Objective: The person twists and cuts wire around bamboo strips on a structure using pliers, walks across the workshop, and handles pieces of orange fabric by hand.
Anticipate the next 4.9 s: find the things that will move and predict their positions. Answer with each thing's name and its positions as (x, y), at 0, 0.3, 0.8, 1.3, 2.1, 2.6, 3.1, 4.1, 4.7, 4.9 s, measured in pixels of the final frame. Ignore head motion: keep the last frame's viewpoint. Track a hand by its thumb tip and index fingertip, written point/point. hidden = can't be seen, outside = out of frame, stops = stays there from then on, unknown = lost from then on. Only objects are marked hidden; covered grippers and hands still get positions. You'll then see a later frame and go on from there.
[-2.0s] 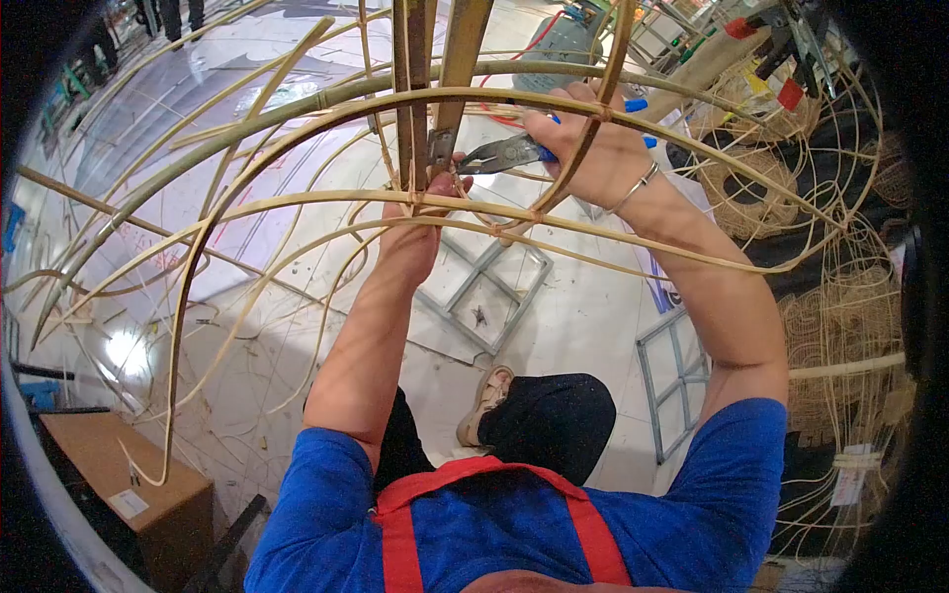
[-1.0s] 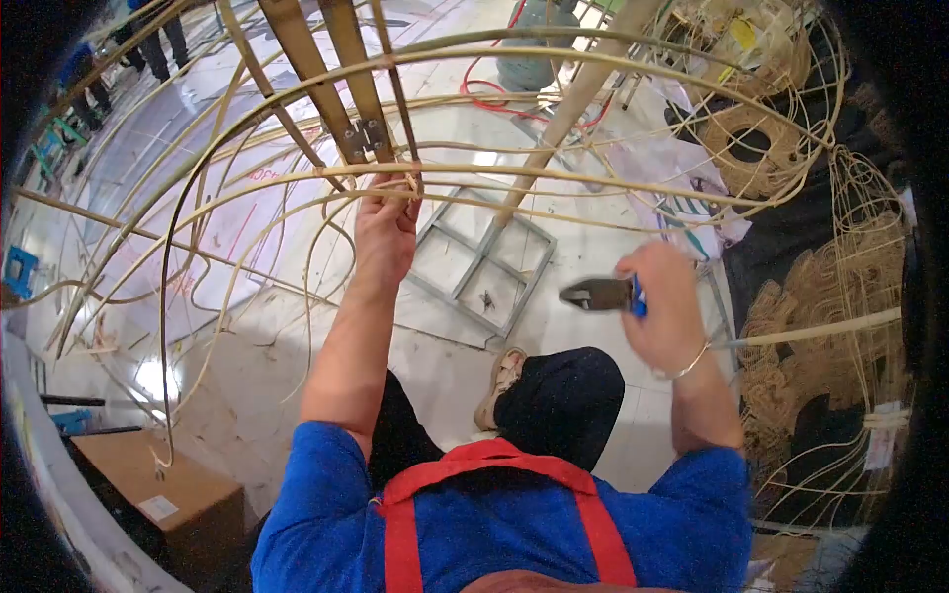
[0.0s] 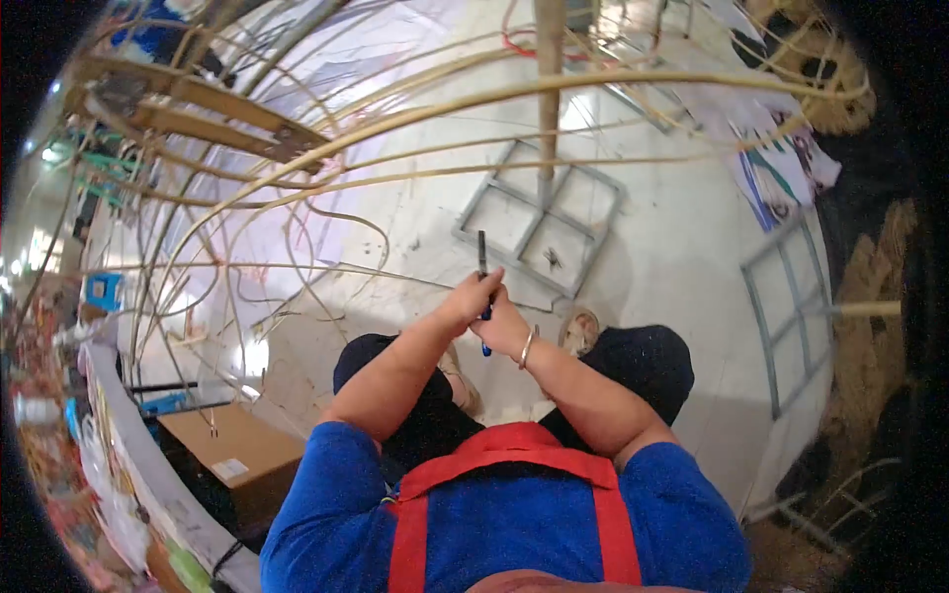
blue-handled pliers: (483, 294) (483, 281) (450, 279) (363, 344) (274, 483) (136, 474) (176, 538) stops
yellow-and-black needle-nose pliers: hidden hidden outside outside outside outside hidden hidden hidden (425, 363)
left hand: (499, 267)/(500, 286) (479, 256)/(494, 275) (399, 281)/(410, 284) (348, 349)/(353, 340) (259, 491)/(274, 478) (141, 487)/(140, 488) (111, 531)/(128, 547) outside (224, 537)/(195, 514) (419, 413)/(427, 393)
right hand: (471, 317)/(486, 284) (475, 305)/(471, 282) (431, 304)/(424, 294) (362, 384)/(344, 354) (380, 406)/(390, 411) (400, 408)/(401, 401) (398, 402)/(394, 394) (400, 405)/(396, 398) (430, 417)/(375, 394) (444, 417)/(389, 366)

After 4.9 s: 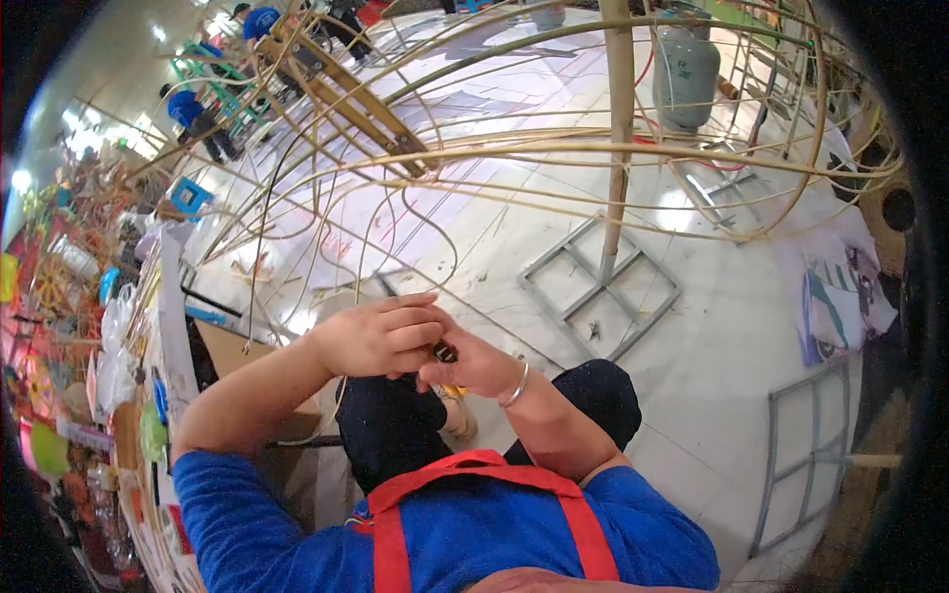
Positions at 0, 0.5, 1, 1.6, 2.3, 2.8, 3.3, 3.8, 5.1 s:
yellow-and-black needle-nose pliers: (439, 350) (503, 293) (392, 154) (435, 155) (420, 160) (434, 151) (431, 146) (450, 151) (441, 129)
left hand: (410, 358)/(422, 344) (437, 237)/(437, 219) (413, 187)/(422, 171) (430, 156)/(443, 146) (434, 160)/(453, 150) (435, 162)/(452, 152) (427, 160)/(440, 149) stops
right hand: (424, 358)/(405, 311) (498, 325)/(479, 278) (510, 160)/(467, 127) (498, 174)/(490, 163) (489, 181)/(477, 165) (505, 169)/(494, 151) (511, 151)/(480, 140) (508, 169)/(489, 153) (522, 143)/(498, 128)

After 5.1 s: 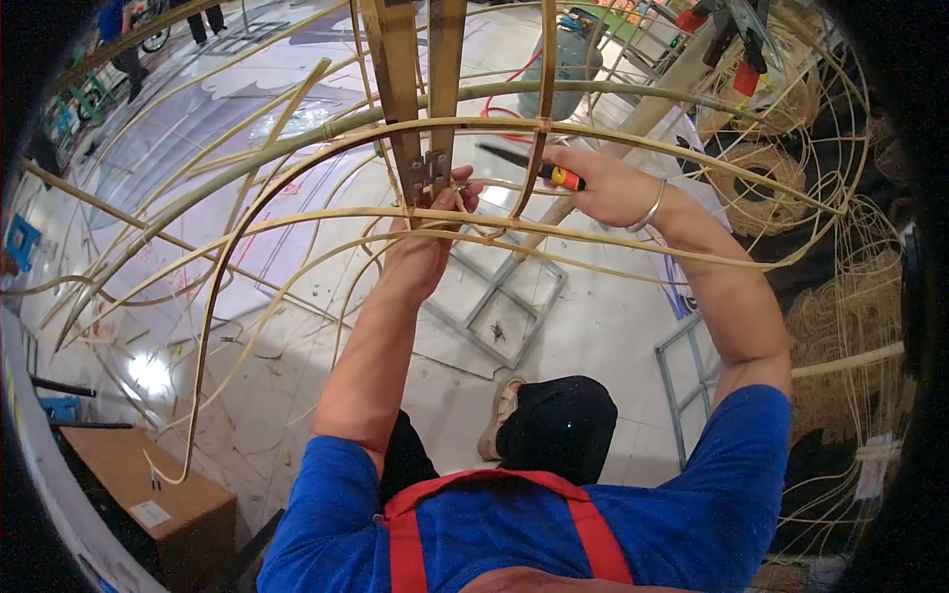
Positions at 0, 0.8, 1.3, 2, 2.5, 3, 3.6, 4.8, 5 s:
yellow-and-black needle-nose pliers: (543, 169) (548, 163) (516, 182) (510, 186) (507, 159) (531, 195) (527, 183) (516, 192) (514, 192)
right hand: (569, 186)/(535, 159) (568, 189)/(553, 162) (553, 189)/(528, 168) (538, 192)/(522, 175) (535, 143)/(518, 137) (559, 220)/(537, 204) (566, 203)/(541, 204) (545, 212)/(524, 188) (544, 211)/(518, 185)

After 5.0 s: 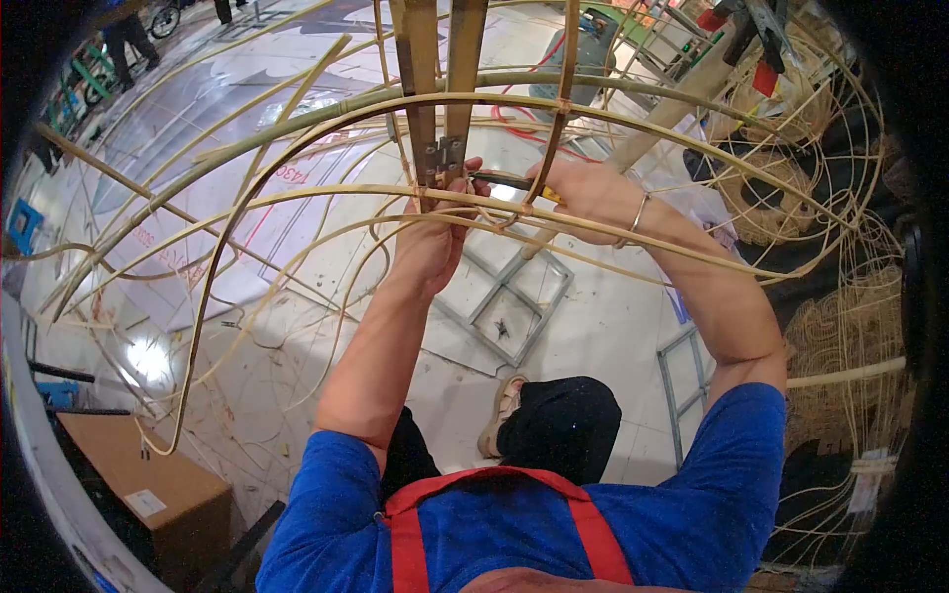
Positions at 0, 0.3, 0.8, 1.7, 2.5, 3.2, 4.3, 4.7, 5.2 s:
yellow-and-black needle-nose pliers: (534, 185) (530, 181) (527, 163) (514, 143) (554, 193) (555, 313) (503, 216) (505, 221) (501, 195)
left hand: (461, 179)/(463, 160) (460, 178)/(458, 160) (462, 183)/(462, 167) (468, 183)/(475, 166) (473, 185)/(481, 169) (471, 181)/(476, 163) stops
right hand: (563, 206)/(538, 179) (563, 200)/(540, 175) (551, 177)/(532, 150) (516, 115)/(516, 101) (584, 211)/(567, 188) (564, 342)/(560, 303) (515, 263)/(525, 249) (512, 259)/(516, 232) (507, 204)/(509, 184)

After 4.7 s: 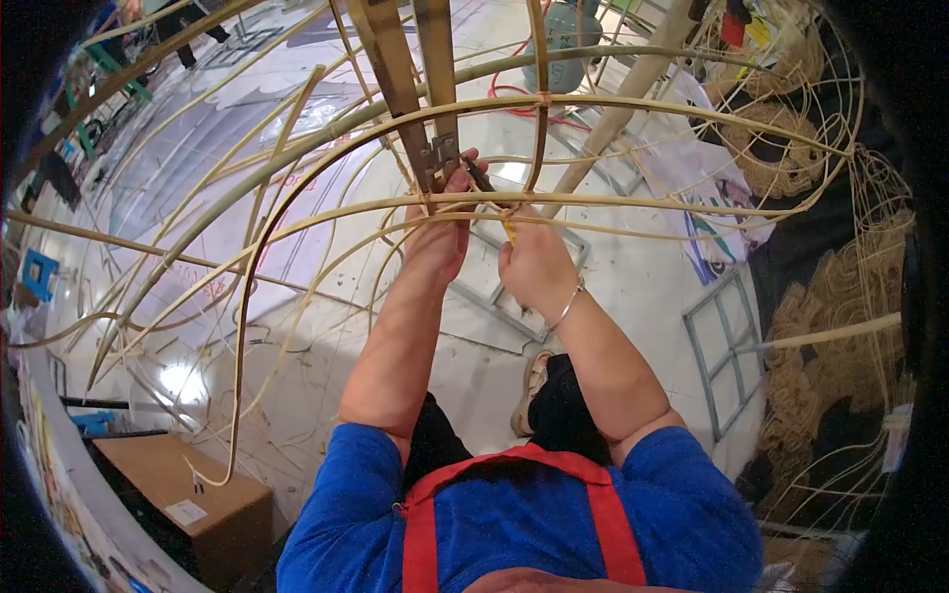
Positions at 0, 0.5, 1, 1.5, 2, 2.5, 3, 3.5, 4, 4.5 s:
yellow-and-black needle-nose pliers: (497, 205) (493, 179) (507, 213) (498, 196) (530, 240) (666, 210) (541, 157) (523, 164) (522, 172) (527, 172)
right hand: (509, 241)/(509, 214) (500, 187)/(499, 168) (519, 243)/(516, 215) (512, 227)/(511, 201) (546, 262)/(535, 246) (700, 225)/(673, 193) (578, 171)/(554, 147) (554, 175)/(542, 156) (545, 182)/(541, 169) (549, 187)/(541, 173)

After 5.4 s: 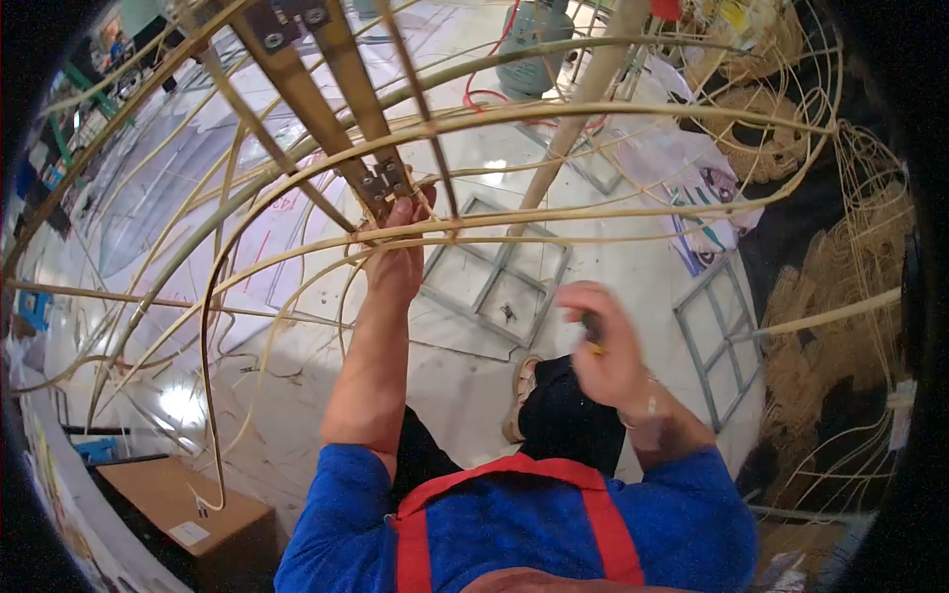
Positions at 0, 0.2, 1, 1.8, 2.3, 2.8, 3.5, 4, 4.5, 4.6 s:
yellow-and-black needle-nose pliers: (592, 326) (490, 269) (452, 231) (441, 251) (426, 229) (411, 227) (436, 205) (447, 220) (443, 231) (441, 238)
left hand: (401, 202)/(397, 175) (403, 199)/(399, 178) (418, 203)/(407, 193) (399, 200)/(409, 195) (385, 207)/(383, 200) (383, 204)/(383, 198) (381, 206)/(385, 194) (374, 205)/(383, 196) (387, 205)/(390, 197) (385, 205)/(388, 196)
right hand: (581, 334)/(567, 292) (495, 308)/(485, 274) (457, 264)/(447, 253) (443, 278)/(428, 259) (432, 264)/(415, 237) (418, 256)/(408, 227) (445, 230)/(439, 199) (461, 240)/(452, 220) (459, 253)/(446, 233) (453, 262)/(438, 248)

